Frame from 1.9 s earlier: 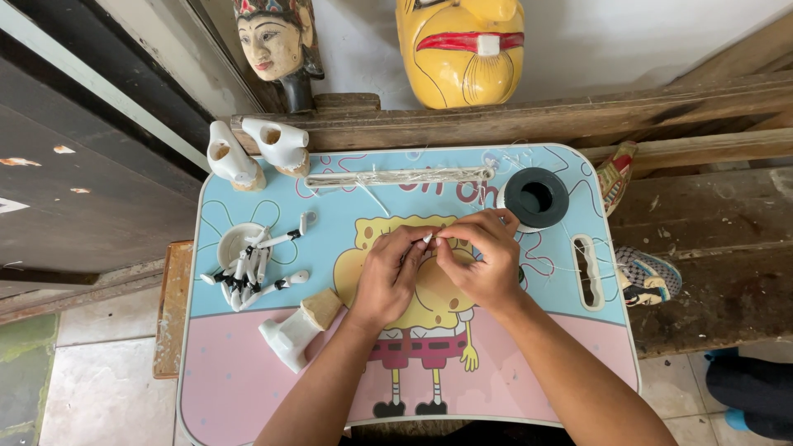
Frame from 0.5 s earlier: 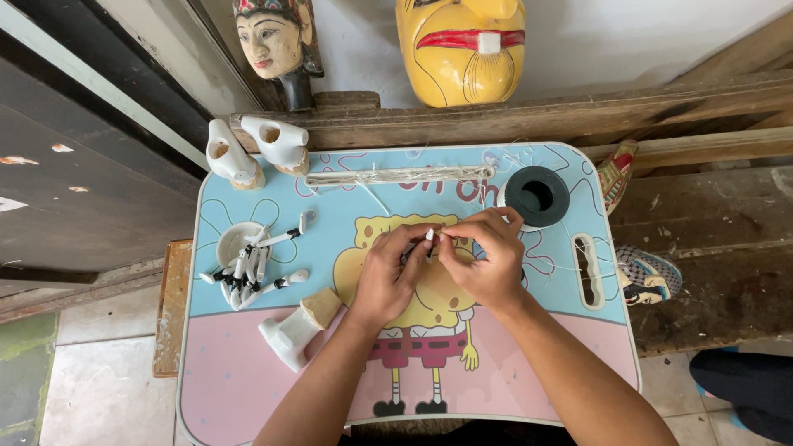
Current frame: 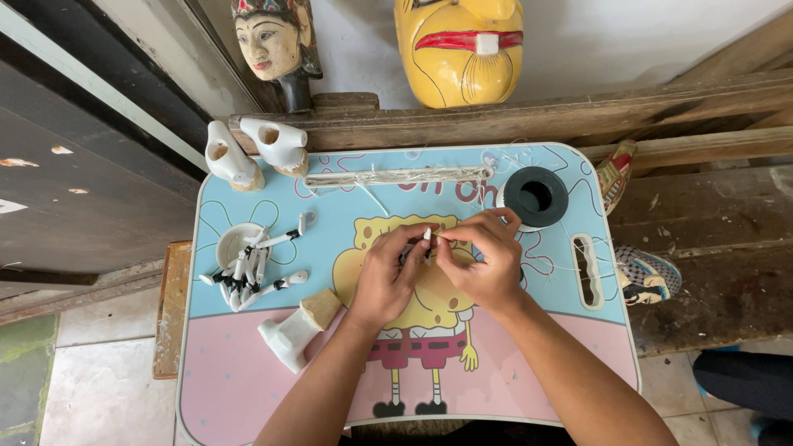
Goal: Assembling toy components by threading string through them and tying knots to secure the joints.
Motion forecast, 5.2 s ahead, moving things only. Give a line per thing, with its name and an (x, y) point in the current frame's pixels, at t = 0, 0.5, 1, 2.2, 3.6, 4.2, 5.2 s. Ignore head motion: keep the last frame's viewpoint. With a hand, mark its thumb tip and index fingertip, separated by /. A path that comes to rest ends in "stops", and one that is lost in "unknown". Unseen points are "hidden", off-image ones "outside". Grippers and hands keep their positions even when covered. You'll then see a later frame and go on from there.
black spool of white string: (534, 198) (534, 198) (534, 198) (534, 198) (555, 182) (530, 200) (519, 201)
thin white string: (582, 270) (582, 270) (582, 270) hidden hidden hidden (566, 180)
left hand: (426, 241)/(437, 230) (423, 241)/(435, 225) (428, 242)/(431, 230) (419, 237)/(422, 239) stops
right hand: (440, 235)/(440, 235) (437, 234)/(435, 233) (435, 233)/(433, 224) (508, 225)/(545, 161) (591, 181)/(572, 153) (503, 216)/(560, 165) (566, 187)/(580, 148)

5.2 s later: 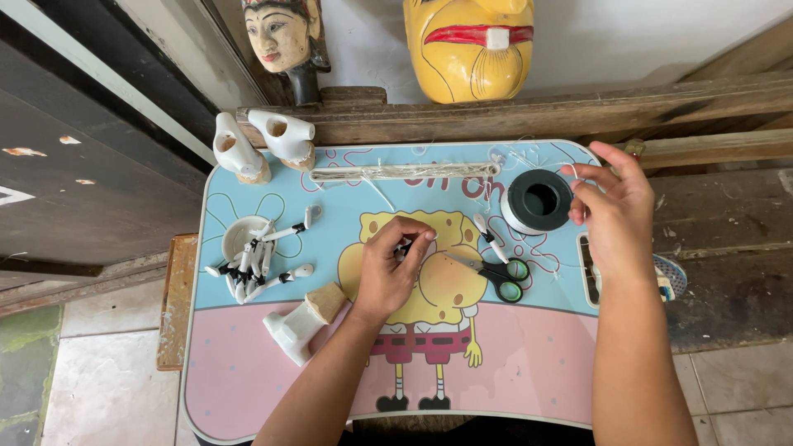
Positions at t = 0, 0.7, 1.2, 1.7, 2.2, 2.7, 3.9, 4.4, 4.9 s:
thin white string: (575, 177) (533, 190) (553, 193) (503, 208) (496, 198) hidden (476, 234) (459, 244) (478, 208)
right hand: (575, 185)/(590, 146) (548, 211)/(545, 162) (564, 206)/(571, 164) (520, 216)/(509, 195) (508, 203)/(511, 193) (521, 217)/(518, 195) (474, 245)/(473, 248) (465, 247)/(471, 249) (477, 210)/(471, 206)

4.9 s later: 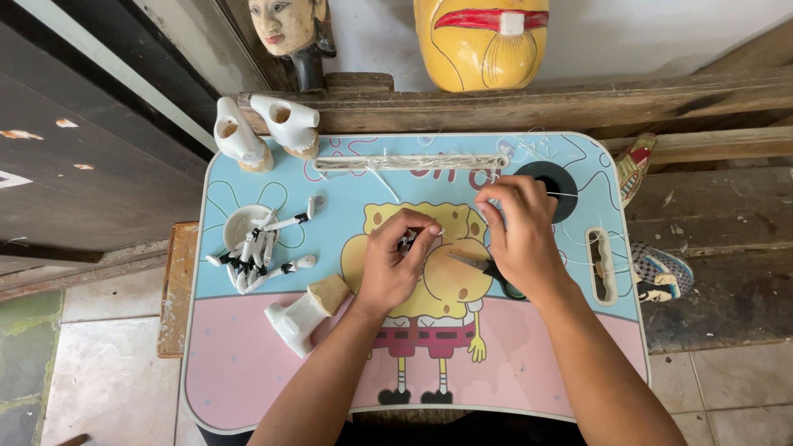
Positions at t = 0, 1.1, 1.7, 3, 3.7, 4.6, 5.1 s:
thin white string: (486, 202) (474, 210) (458, 219) (448, 230) (450, 234) (450, 237) (460, 238)
left hand: (439, 228)/(440, 232) (416, 212)/(421, 217) (419, 213)/(421, 217) (438, 226)/(439, 228) stops
right hand: (485, 204)/(479, 200) (487, 208)/(482, 209) (475, 217)/(470, 222) (451, 242)/(446, 222) (451, 248)/(446, 232) (461, 243)/(450, 223) (461, 237)/(451, 223)

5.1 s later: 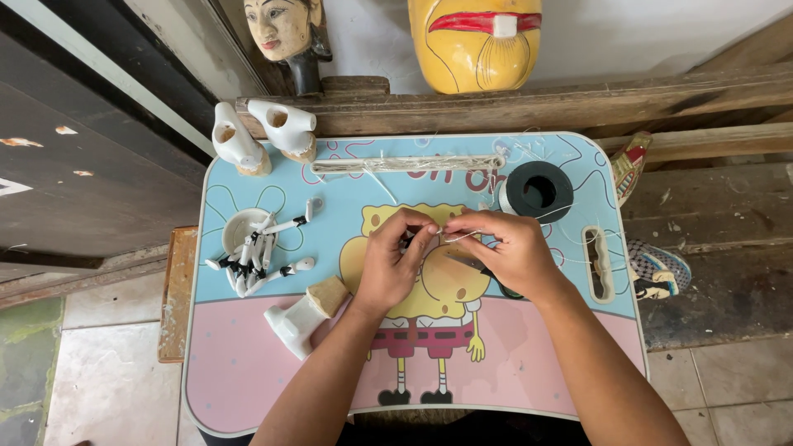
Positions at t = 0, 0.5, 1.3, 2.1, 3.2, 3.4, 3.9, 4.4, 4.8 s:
thin white string: (456, 238) (452, 230) (472, 220) (435, 220) stops
left hand: (435, 227)/(435, 230) (429, 221)/(430, 225) (420, 216)/(422, 222) (412, 213)/(415, 216) stops
right hand: (457, 237)/(447, 224) (461, 234)/(455, 225) (489, 218)/(480, 218) (486, 256)/(488, 261) (475, 250)/(474, 251) (487, 242)/(481, 246) (466, 243)/(469, 237) (470, 254)/(466, 256) (468, 253)/(469, 256)

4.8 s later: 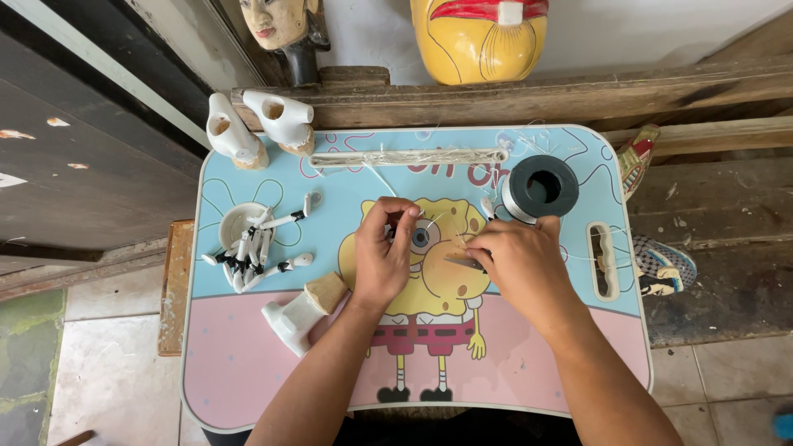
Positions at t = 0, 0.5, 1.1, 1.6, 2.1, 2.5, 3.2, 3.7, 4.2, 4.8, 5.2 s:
white toy limb piece with black band: hidden hidden (417, 220) (423, 230) (440, 237) (450, 235) (462, 235) (472, 248) (474, 243) (457, 235) (454, 237)
thin white string: (437, 218) (460, 232) (467, 219) (470, 210) (466, 225) (460, 227) (450, 231) (454, 228) (460, 219) (437, 215) (435, 195)
left hand: (413, 208)/(418, 212) (411, 205)/(416, 211) (408, 206)/(411, 209) (406, 206)/(409, 210) (417, 210)/(419, 216) (436, 222)/(436, 223) (431, 220)/(434, 227) (420, 216)/(423, 224) (417, 212)/(420, 218) (430, 216)/(430, 219) (442, 223)/(443, 221)
right hand: (470, 250)/(472, 252) (487, 241)/(488, 237) (516, 214)/(514, 212) (532, 210)/(532, 210) (512, 217)/(511, 209) (450, 249)/(450, 217) (456, 239)/(463, 232) (468, 234)/(474, 229) (472, 229)/(478, 222) (475, 218)/(477, 188) (447, 234)/(450, 208)

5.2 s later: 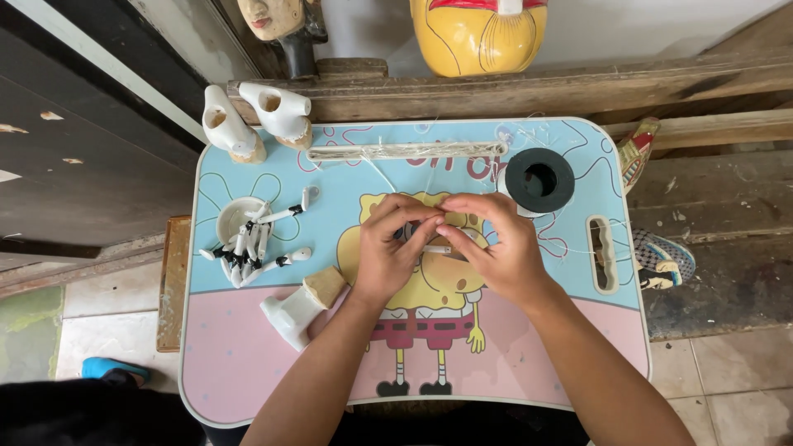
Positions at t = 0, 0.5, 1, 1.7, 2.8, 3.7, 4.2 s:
white toy limb piece with black band: (452, 231) (448, 234) (455, 218) stops
small plain white toy limb piece: (436, 249) (436, 249) (436, 249) (440, 246) (433, 208) (439, 214) (440, 214)
thin white string: (432, 188) (431, 195) (433, 198) (436, 193) (450, 194) (449, 200) (450, 203)
left hand: (440, 217)/(441, 215) (443, 218)/(442, 215) (423, 224)/(430, 220) (433, 260)/(440, 246) (435, 215)/(440, 190) (445, 220)/(444, 196) (446, 220)/(447, 197)
right hand: (445, 228)/(448, 201) (447, 221)/(450, 204) (460, 208)/(459, 209) (466, 202)/(467, 205) (461, 201)/(460, 202) stops

